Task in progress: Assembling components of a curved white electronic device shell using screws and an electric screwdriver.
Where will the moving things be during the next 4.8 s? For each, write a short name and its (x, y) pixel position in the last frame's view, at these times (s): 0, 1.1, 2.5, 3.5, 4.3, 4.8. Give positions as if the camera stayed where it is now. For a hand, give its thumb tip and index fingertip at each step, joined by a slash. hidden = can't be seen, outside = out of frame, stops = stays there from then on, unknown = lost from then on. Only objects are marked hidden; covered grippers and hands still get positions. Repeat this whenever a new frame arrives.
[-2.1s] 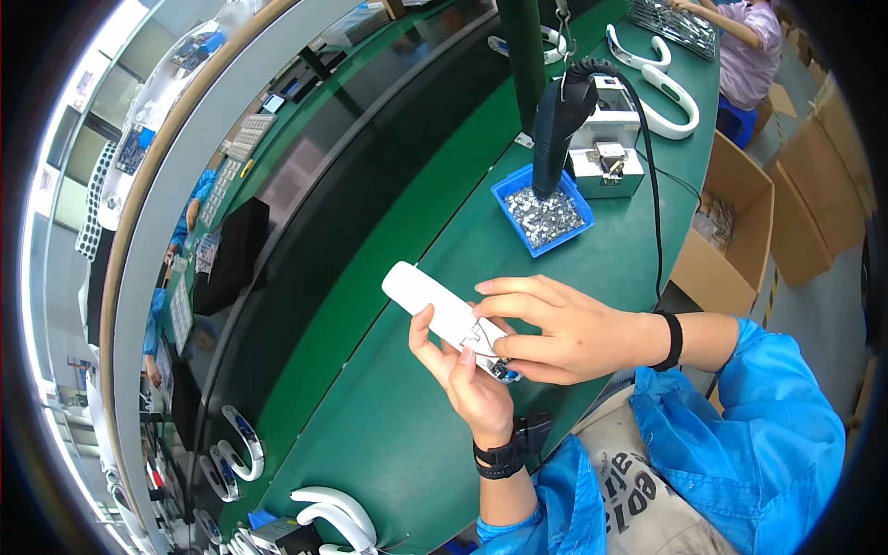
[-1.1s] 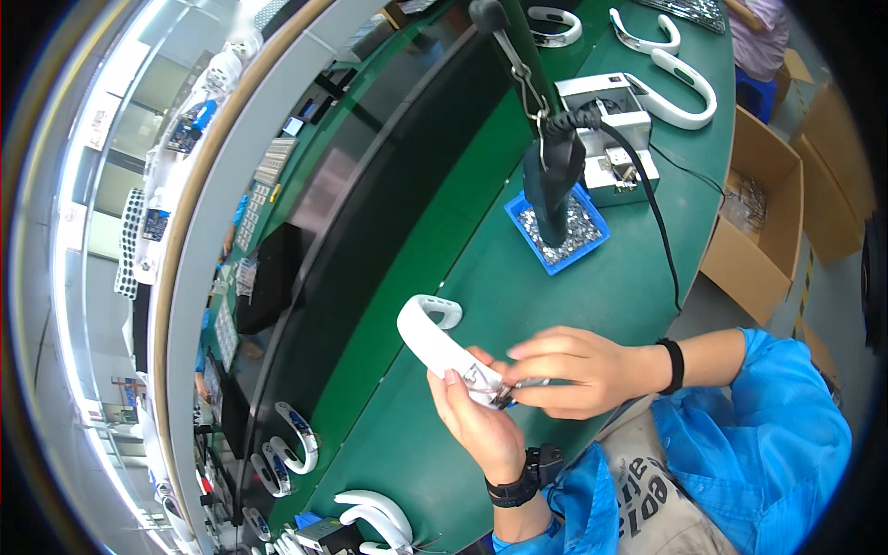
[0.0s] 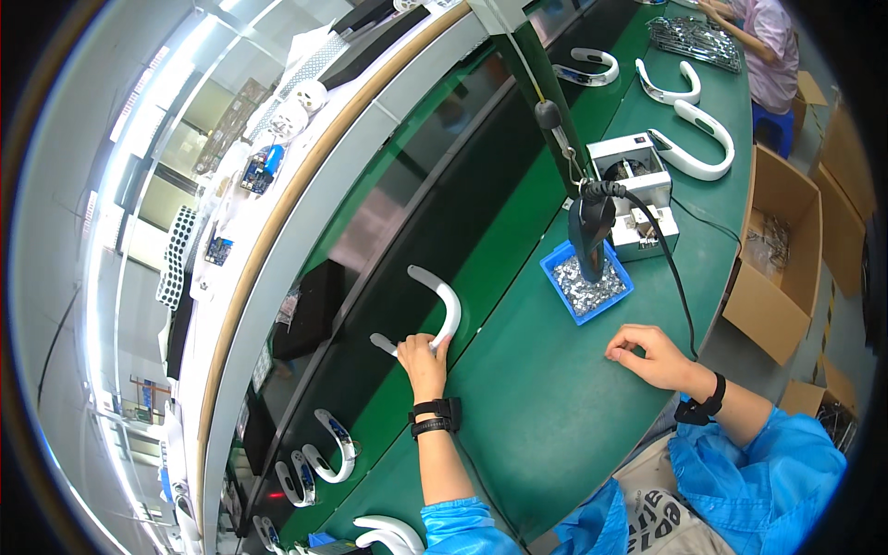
curved white device shell: (451, 316) (472, 282) (490, 246) stops
curved white device shell: (347, 462) (347, 462) (375, 427) (410, 420) (498, 393) (496, 380)
left hand: (446, 341)/(432, 338) (473, 300)/(460, 301) (367, 433)/(387, 420) (386, 427)/(392, 409) (539, 388)/(477, 353) (513, 381)/(474, 350)
right hand: (615, 354)/(611, 354) (615, 362)/(609, 361) (599, 281)/(605, 270) (605, 292)/(603, 284) (552, 379)/(551, 380) (528, 382)/(544, 376)

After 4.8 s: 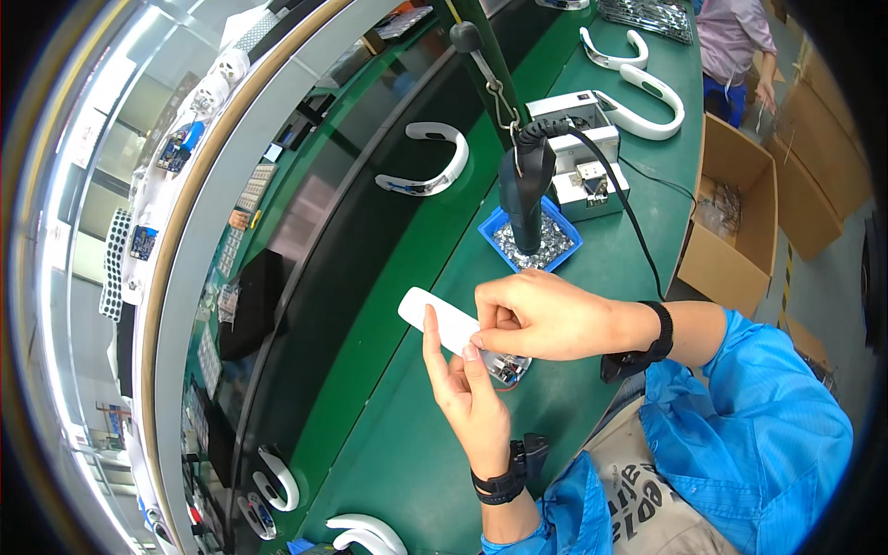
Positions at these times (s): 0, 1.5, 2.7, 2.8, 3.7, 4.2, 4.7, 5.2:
black electric screwdriver: (524, 191) (597, 117) (491, 289) (489, 290) (485, 297) (617, 118) (611, 132) (589, 123)
curved white device shell: (452, 329) (477, 352) (515, 369) (515, 369) (522, 363) (484, 342) (480, 353) (481, 353)
left hand: (468, 342)/(422, 313) (477, 365)/(446, 335) (482, 357)/(459, 334) (481, 357)/(458, 334) (493, 352)/(483, 332) (498, 353)/(457, 322) (499, 364)/(454, 334) (505, 360)/(455, 329)
right hand: (485, 342)/(501, 335) (625, 106)/(572, 131) (579, 281)/(456, 343) (577, 283)/(454, 341) (576, 318)/(415, 322) (654, 101)/(592, 121) (646, 111)/(585, 138) (619, 103)/(571, 137)

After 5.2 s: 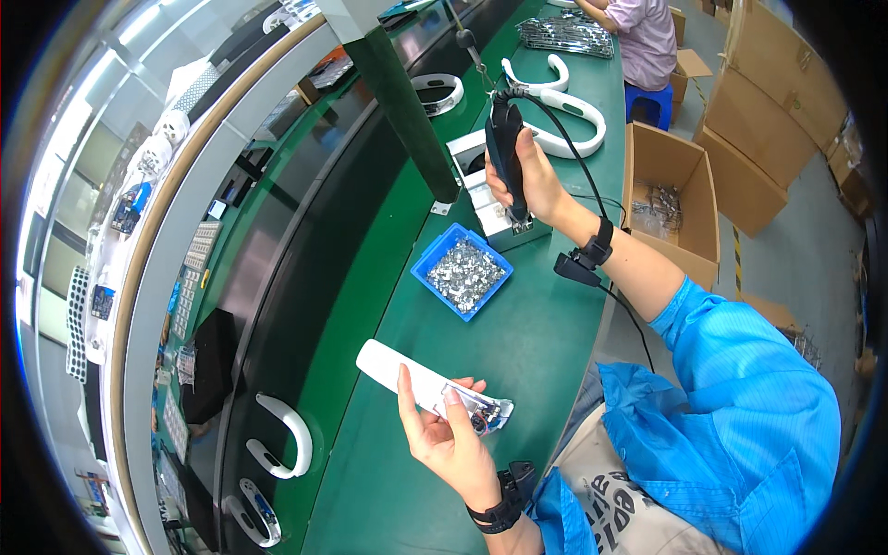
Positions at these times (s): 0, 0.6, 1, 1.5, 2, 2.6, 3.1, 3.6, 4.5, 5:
black electric screwdriver: (506, 153) (442, 344) (388, 390) (355, 396) (495, 340) outside stops
curved white device shell: (423, 386) (422, 378) (404, 377) (373, 374) (428, 404) (423, 444) (415, 475) (417, 484) (410, 503) (405, 501)
left hand: (452, 391)/(399, 368) (460, 383)/(411, 359) (459, 382)/(435, 368) (463, 385)/(433, 367) (436, 425)/(418, 376) (419, 474)/(435, 417) (466, 465)/(436, 435) (471, 478)/(444, 449) (422, 509)/(434, 460) (416, 510)/(430, 463)
right hand: (532, 129)/(491, 169) (635, 213)/(433, 305) (559, 277)/(398, 355) (442, 360)/(360, 388) (615, 191)/(489, 235) (484, 497)/(488, 469) (497, 492)/(498, 496) (494, 495)/(509, 494) (490, 510)/(477, 509) (505, 522)/(477, 517)

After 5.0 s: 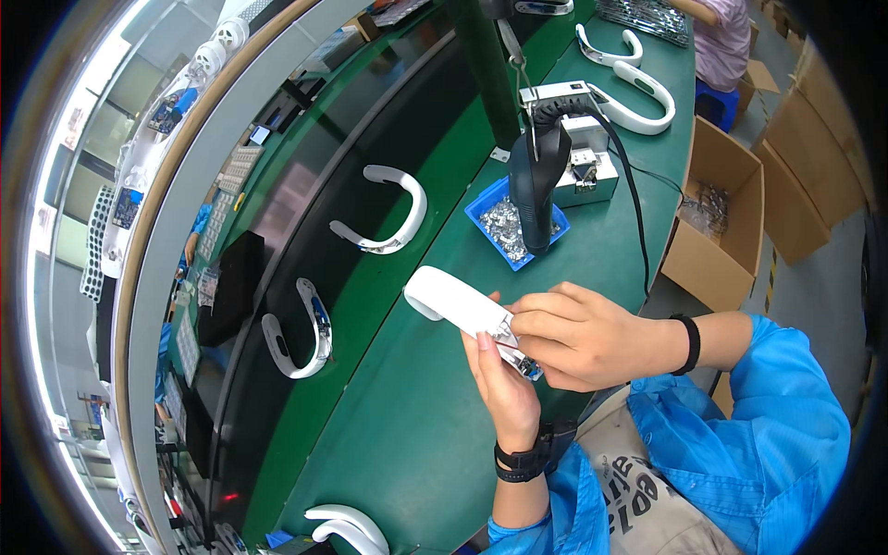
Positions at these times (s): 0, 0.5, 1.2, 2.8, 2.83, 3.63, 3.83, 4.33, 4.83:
curved white device shell: (466, 308) (378, 414) (290, 417) (301, 457) stops
curved white device shell: (322, 350) (322, 350) (322, 350) (397, 431) (398, 428) (409, 423) stops
left hand: (470, 332)/(484, 295) (398, 405)/(404, 378) (290, 412)/(280, 405) (380, 441)/(376, 420) (385, 439)/(381, 418) (434, 452)/(392, 410) (433, 453)/(391, 411) (439, 454)/(387, 412) (426, 446)/(387, 410)
right hand: (549, 360)/(527, 341) (541, 363)/(526, 349) (498, 400)/(489, 391) (488, 315)/(489, 311) (487, 314)/(488, 309) (508, 359)/(510, 354) (511, 355)/(515, 348) (446, 442)/(448, 439) (437, 443)/(442, 430)

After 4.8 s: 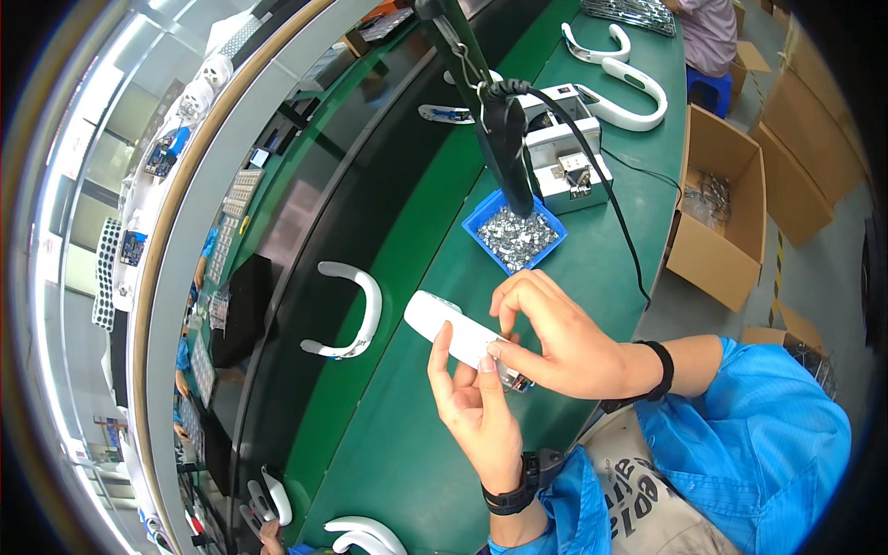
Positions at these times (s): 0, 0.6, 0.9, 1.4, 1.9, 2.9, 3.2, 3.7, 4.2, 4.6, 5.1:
black electric screwdriver: (505, 150) (548, 151) (600, 104) (581, 117) (590, 164) (560, 330) (514, 295) (619, 108) (574, 113) (623, 143) (618, 248)
curved white device shell: (465, 337) (464, 364) (463, 365) (465, 354) (473, 344) (433, 311) (526, 375) (485, 340) (477, 349) (481, 345) (478, 327)
left hand: (490, 358)/(444, 327) (485, 380)/(440, 349) (482, 377)/(439, 348) (485, 370)/(442, 342) (497, 357)/(453, 328) (502, 362)/(482, 351) (504, 354)/(470, 333) (496, 355)/(460, 321) (491, 366)/(452, 335) (518, 363)/(461, 330) (528, 360)/(474, 324)
right hand: (504, 344)/(508, 323) (522, 202)/(501, 185) (635, 88)/(566, 114) (611, 100)/(554, 136) (678, 133)/(507, 235) (580, 320)/(469, 359) (588, 310)/(457, 347) (662, 94)/(571, 121) (602, 93)/(551, 130) (694, 114)/(583, 162) (707, 222)/(517, 306)

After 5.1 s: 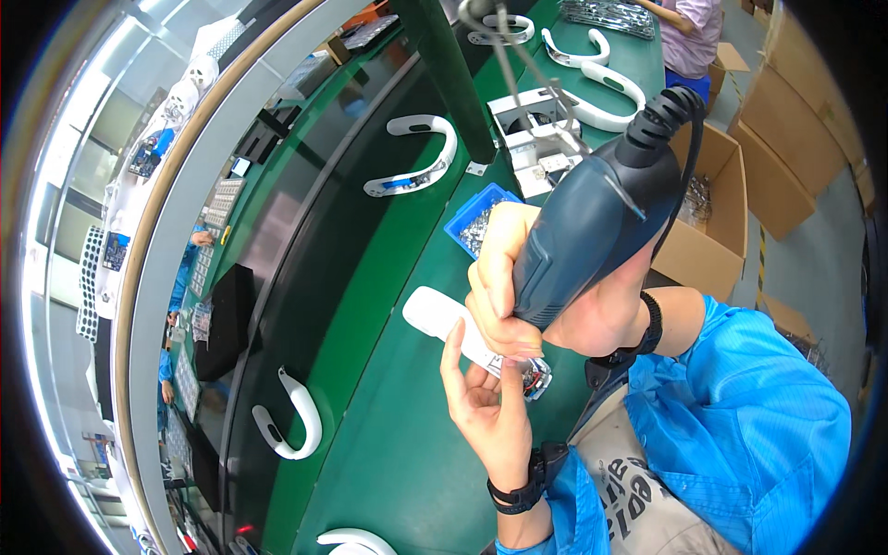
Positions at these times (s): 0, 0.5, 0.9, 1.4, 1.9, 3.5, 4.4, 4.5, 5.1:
black electric screwdriver: (590, 229) (597, 234) (535, 283) (540, 219) (502, 200) stops
curved white device shell: (461, 327) (464, 329) (427, 309) (469, 351) (465, 348) (457, 354) (459, 343) (457, 345) (458, 355)
left hand: (513, 357)/(456, 324) (514, 357)/(459, 324) (511, 359)/(475, 338) (499, 362)/(450, 339) (459, 378)/(441, 337) (505, 364)/(449, 358) (496, 385)/(441, 349) (496, 384)/(441, 349) (503, 392)/(441, 357)
right hand: (679, 198)/(493, 296) (690, 202)/(515, 289) (583, 302)/(434, 341) (624, 197)/(462, 269) (552, 354)/(544, 314) (537, 391)/(543, 374) (533, 378)/(519, 365) (534, 379)/(519, 366) (549, 391)/(532, 379)

